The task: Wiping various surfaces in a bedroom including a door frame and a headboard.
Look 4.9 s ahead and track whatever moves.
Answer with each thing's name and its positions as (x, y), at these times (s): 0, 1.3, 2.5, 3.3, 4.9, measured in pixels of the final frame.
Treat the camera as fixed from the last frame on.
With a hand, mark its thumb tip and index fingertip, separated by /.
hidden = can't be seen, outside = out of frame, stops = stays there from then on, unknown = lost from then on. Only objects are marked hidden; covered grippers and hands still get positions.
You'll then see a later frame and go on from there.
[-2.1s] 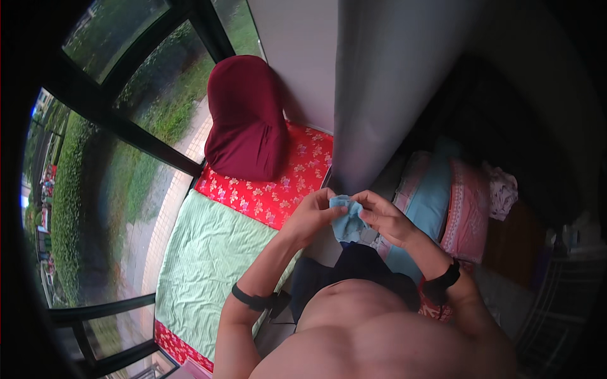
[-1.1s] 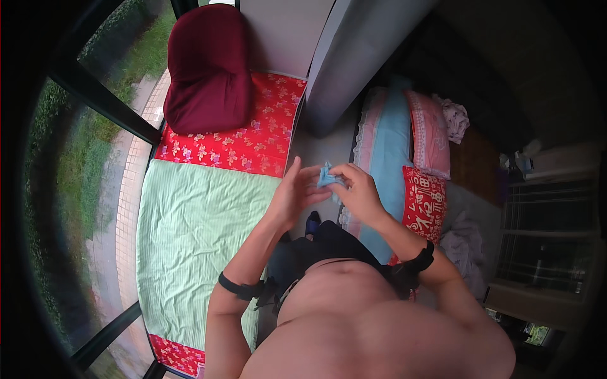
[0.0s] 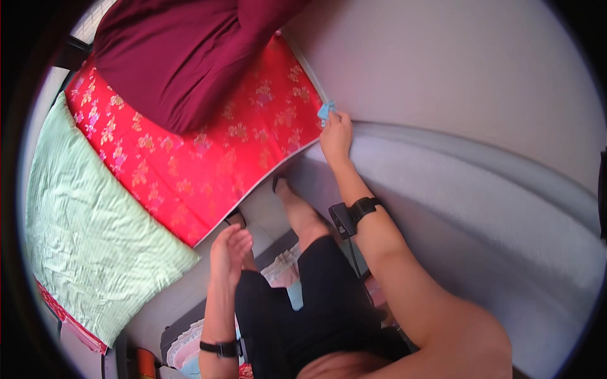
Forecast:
small light blue cloth: (325, 112) (325, 79) (295, 33) (337, 116) (307, 70)
maroon floor chair: (185, 52) (176, 34) (142, 61) stops
left hand: (228, 226)/(239, 223) (220, 196)/(226, 190) (241, 183)/(222, 176) (236, 179)/(220, 173) (278, 138)/(269, 126)
right hand: (326, 118)/(328, 108) (185, 90)/(206, 68) (278, 55)/(287, 41) (339, 136)/(335, 123) (303, 87)/(307, 73)

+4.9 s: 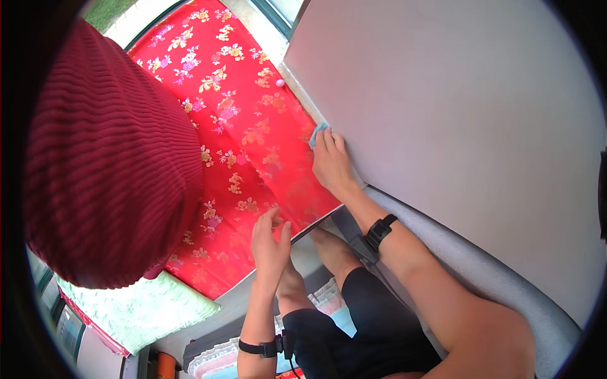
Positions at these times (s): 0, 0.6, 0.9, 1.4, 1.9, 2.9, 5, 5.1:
small light blue cloth: (318, 135) (345, 173) (359, 178) (334, 151) (294, 104) (282, 84) stops
red floral satin mat: (242, 152) (242, 152) (242, 152) (249, 141) (228, 150) (223, 156) (219, 175) (222, 182)
left hand: (287, 223)/(277, 209) (335, 209)/(334, 191) (344, 195)/(349, 177) (324, 218)/(327, 209) (260, 275)/(262, 263) (245, 280)/(249, 271) (228, 291)/(232, 289) (227, 295)/(231, 293)
right hand: (318, 149)/(322, 131) (354, 185)/(349, 172) (366, 185)/(364, 175) (331, 172)/(330, 154) (289, 130)/(289, 106) (289, 146)/(289, 127) outside outside

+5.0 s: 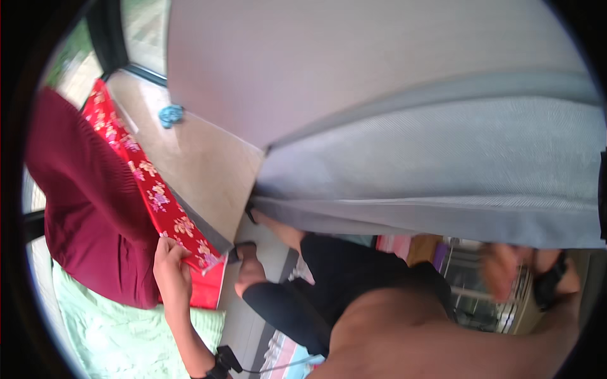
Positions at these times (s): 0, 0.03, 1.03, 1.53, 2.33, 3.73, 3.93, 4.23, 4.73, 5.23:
small light blue cloth: (171, 116) (171, 116) (170, 108) (110, 112) (146, 81) (127, 82) (119, 72) (119, 68) (168, 93) (178, 110)
red floral satin mat: (156, 194) (158, 198) (171, 225) (133, 168) (131, 158) (124, 149) (123, 141) (123, 148) (118, 142) (133, 156)
left hand: (182, 262)/(183, 255) (182, 264)/(181, 258) (199, 274)/(194, 261) (208, 285)/(205, 270) (206, 290)/(200, 276) (212, 283)/(209, 275) (197, 266)/(197, 257) (202, 285)/(201, 279) (198, 280)/(196, 268) (195, 267)/(192, 258)
right hand: (472, 301)/(439, 313) (471, 280)/(436, 288) (170, 131)/(165, 114) (110, 136)/(102, 128) (133, 104)/(144, 81) (134, 91)/(135, 90) (115, 85)/(114, 85) (116, 84)/(117, 73) (159, 109)/(163, 102) (177, 124)/(174, 123)

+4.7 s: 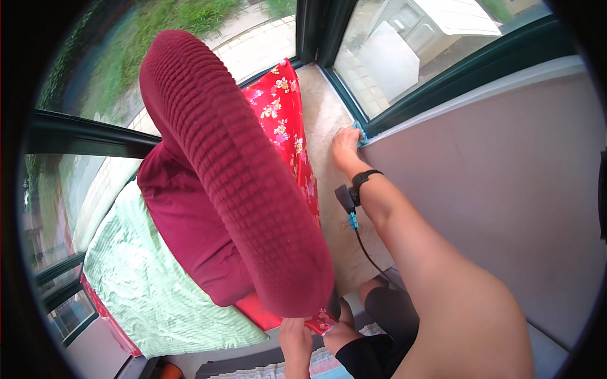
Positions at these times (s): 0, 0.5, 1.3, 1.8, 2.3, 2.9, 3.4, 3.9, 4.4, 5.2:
small light blue cloth: (358, 134) (362, 163) (344, 169) (339, 180) (326, 73) (300, 72) (340, 118) (365, 194) (377, 230) (386, 267)
red floral satin mat: (292, 152) (302, 182) (297, 184) (289, 184) (302, 183) (293, 182) (302, 173) (301, 205) (304, 217) (303, 257)
left hand: (301, 326)/(307, 317) (309, 319)/(314, 312) (308, 321)/(311, 312) (301, 322)/(304, 315) (345, 300)/(349, 292) (322, 309)/(327, 302) (323, 306)/(329, 298) (316, 307)/(323, 299) (320, 305)/(326, 298) (344, 307)/(346, 299)
right hand: (340, 138)/(346, 134) (351, 170)/(350, 166) (347, 176)/(346, 170) (347, 184)/(342, 179) (333, 79)/(330, 72) (306, 79)/(306, 75) (339, 126)/(340, 126) (370, 201)/(370, 196) (382, 237)/(380, 229) (384, 268)/(377, 261)

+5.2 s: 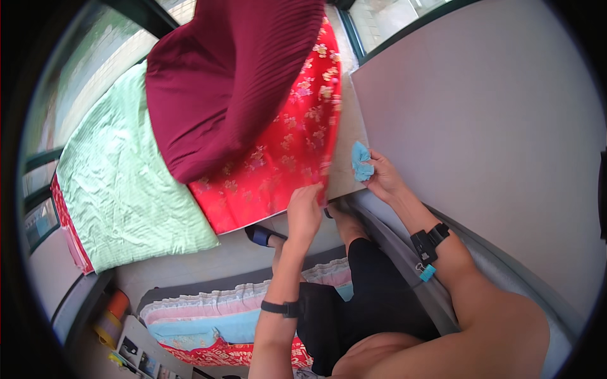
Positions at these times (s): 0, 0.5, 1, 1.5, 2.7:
small light blue cloth: (361, 162) (190, 314) (184, 323) (198, 323) (218, 288)
maroon floor chair: (228, 85) (228, 85) (228, 85) (255, 52) (340, 64)
red floral satin mat: (280, 152) (273, 172) stops
left hand: (312, 196)/(315, 186) (192, 322)/(180, 315) (184, 325)/(178, 324) (195, 325)/(190, 323) (214, 292)/(209, 289)
right hand: (359, 162)/(354, 154) (194, 314)/(191, 309) (184, 320)/(182, 318) (292, 16)/(347, 34) (346, 99)/(344, 94)

